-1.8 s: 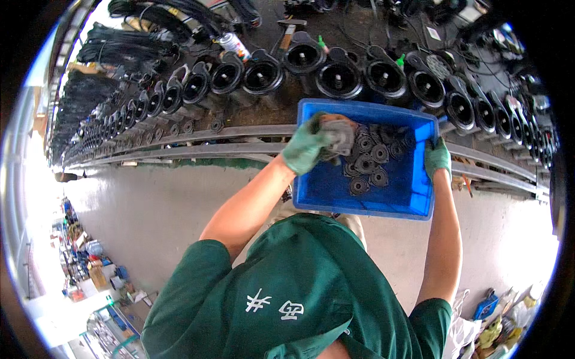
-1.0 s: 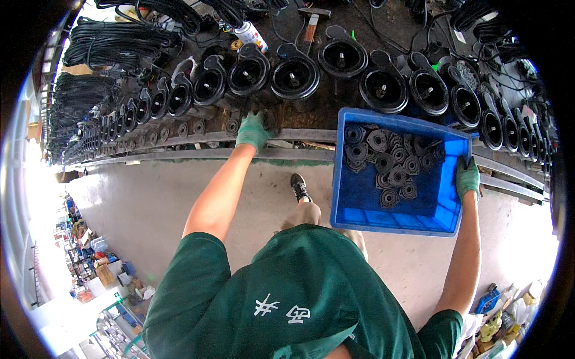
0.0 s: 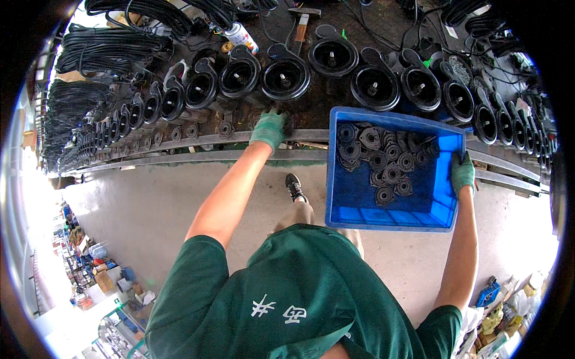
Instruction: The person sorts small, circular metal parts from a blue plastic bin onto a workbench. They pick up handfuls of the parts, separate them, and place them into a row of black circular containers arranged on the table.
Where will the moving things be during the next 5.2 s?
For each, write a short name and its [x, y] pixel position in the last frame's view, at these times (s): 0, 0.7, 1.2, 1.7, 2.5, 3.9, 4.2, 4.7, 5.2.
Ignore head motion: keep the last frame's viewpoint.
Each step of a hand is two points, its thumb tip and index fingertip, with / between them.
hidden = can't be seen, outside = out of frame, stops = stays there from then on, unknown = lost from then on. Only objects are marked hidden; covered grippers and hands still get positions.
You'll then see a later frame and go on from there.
blue plastic bin: [395, 169] [415, 176] [402, 172] [402, 181] [444, 173] stops
handful of round metal parts: [282, 120] [330, 117] hidden hidden hidden hidden hidden hidden hidden
handful of round metal parts: hidden hidden hidden hidden [459, 171] [454, 151] [472, 178] [466, 183] [462, 184]
left hand: [279, 128]/[285, 114] [325, 124]/[335, 112] [326, 143]/[317, 124] [356, 175]/[349, 140] [449, 180]/[463, 155] [449, 160]/[459, 144] [476, 181]/[473, 159] [469, 174]/[466, 166] [465, 177]/[463, 171]
right hand: [454, 152]/[459, 152] [469, 161]/[475, 157] [466, 155]/[469, 155] [464, 171]/[470, 171] [499, 171]/[501, 168] [500, 174]/[501, 172] [500, 172]/[500, 172] [500, 166]/[500, 165] [499, 166]/[500, 165]

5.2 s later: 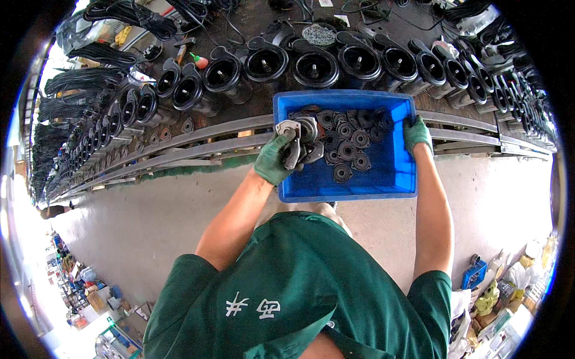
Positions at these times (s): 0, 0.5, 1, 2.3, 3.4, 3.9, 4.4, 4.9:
handful of round metal parts: [299, 142] [297, 138] [305, 142] [265, 143] [217, 127] [227, 118] [242, 110] [259, 112]
stack of round metal parts: hidden hidden [344, 140] [347, 130] [365, 154] [363, 153] [363, 153] [359, 150]
left hand: [291, 133]/[304, 129] [290, 125]/[301, 124] [297, 128]/[309, 124] [251, 130]/[258, 126] [211, 130]/[208, 127] [225, 113]/[226, 108] [248, 114]/[245, 106] [258, 114]/[257, 103]
right hand: [406, 118]/[415, 118] [405, 119]/[416, 118] [345, 123]/[345, 111] [352, 128]/[347, 122] [371, 149]/[368, 144] [369, 146]/[365, 140] [369, 149]/[365, 144] [364, 147]/[361, 140]

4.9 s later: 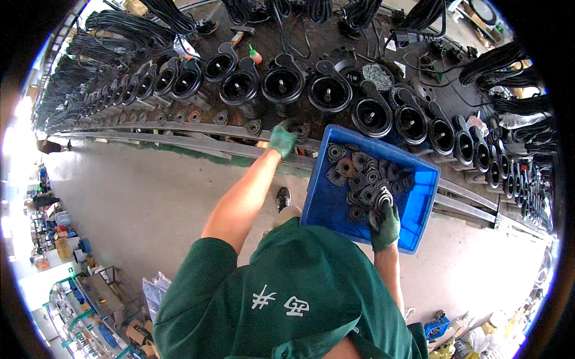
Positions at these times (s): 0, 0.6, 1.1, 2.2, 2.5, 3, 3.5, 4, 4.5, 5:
stack of round metal parts: [381, 202] [372, 202] [370, 204] [368, 215] [371, 212] [365, 213] [362, 213] [359, 212] [355, 213] [365, 209]
round metal flange part: hidden hidden [362, 188] [353, 180] [344, 166] [348, 174] [354, 185] [359, 181] [355, 187] [349, 193]
left hand: [298, 132]/[299, 121] [364, 190]/[369, 183] [358, 187]/[364, 181] [360, 191]/[354, 171] [355, 179]/[350, 161] [356, 180]/[353, 168] [345, 176]/[357, 176] [352, 179]/[354, 173] [365, 182]/[358, 177] [359, 186]/[351, 181]
right hand: [388, 201]/[385, 193] [374, 203]/[379, 189] [371, 210]/[380, 187] [373, 208]/[369, 194] [379, 203]/[372, 192] [367, 201]/[364, 194] [363, 195]/[357, 190] [356, 194]/[357, 192] [356, 192]/[353, 188] [368, 192]/[364, 188]

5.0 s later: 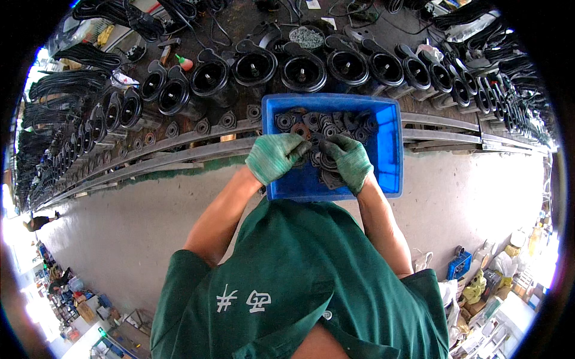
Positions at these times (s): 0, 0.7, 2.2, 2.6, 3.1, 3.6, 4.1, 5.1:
blue plastic bin: [332, 147] [332, 147] [364, 142] [393, 137] [393, 151] [418, 141] [440, 141] [457, 138]
round metal flange part: [301, 154] [295, 153] [324, 142] [295, 126] hidden hidden hidden hidden
left hand: [307, 143]/[299, 142] [294, 138]/[291, 139] [313, 129]/[318, 132] [288, 116]/[284, 119] [296, 124]/[288, 115] [379, 147]/[368, 120] [407, 135]/[398, 111] [449, 143]/[454, 134]
right hand: [322, 146]/[318, 145] [314, 150]/[311, 148] [419, 131]/[423, 132] [440, 132]/[445, 132] [441, 136]/[443, 141] [455, 140]/[455, 140] [471, 140]/[469, 142] [470, 154]/[456, 131]

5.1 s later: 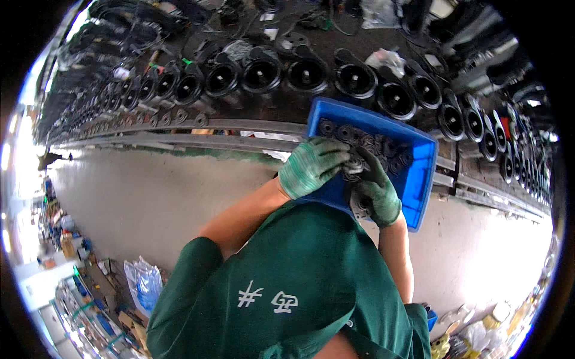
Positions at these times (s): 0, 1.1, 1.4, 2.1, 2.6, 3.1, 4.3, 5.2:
handful of round metal parts: [354, 171] [361, 176] [320, 143] [270, 109] hidden hidden hidden hidden
handful of round metal parts: hidden hidden hidden hidden hidden [358, 147] [349, 135] [292, 126]
left hand: [335, 165]/[342, 152] [336, 187]/[358, 179] [311, 149]/[313, 139] [280, 110]/[276, 100] [349, 177]/[367, 167] [360, 154]/[359, 146] [348, 142]/[351, 131] [304, 130]/[292, 111]
right hand: [364, 186]/[358, 151] [383, 156]/[362, 149] [399, 174]/[402, 163] [421, 178]/[429, 178] [418, 174]/[426, 175] [419, 174]/[425, 172] [419, 175]/[424, 172] [420, 185]/[423, 188]

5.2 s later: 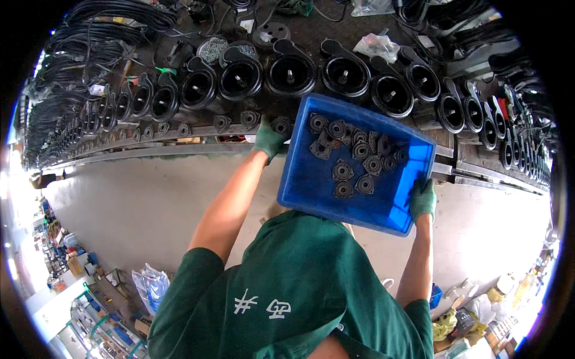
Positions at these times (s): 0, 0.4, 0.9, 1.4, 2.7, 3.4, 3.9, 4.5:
blue plastic bin: [358, 163] [373, 179] [398, 178] [400, 180] [442, 175] stops
handful of round metal parts: [280, 126] [282, 116] [282, 119] [327, 121] hidden hidden hidden hidden
handful of round metal parts: hidden hidden hidden hidden [453, 194] [436, 189] [432, 191] [447, 190]
left hand: [294, 130]/[279, 109] [291, 128]/[285, 109] [286, 122]/[283, 109] [329, 123]/[326, 114] [453, 182]/[459, 171] [435, 191]/[438, 183] [432, 195]/[433, 186] [448, 192]/[448, 189]
right hand: [418, 178]/[421, 180] [430, 190]/[437, 188] [450, 185]/[456, 185] [449, 187]/[457, 188] [479, 182]/[480, 181] stops

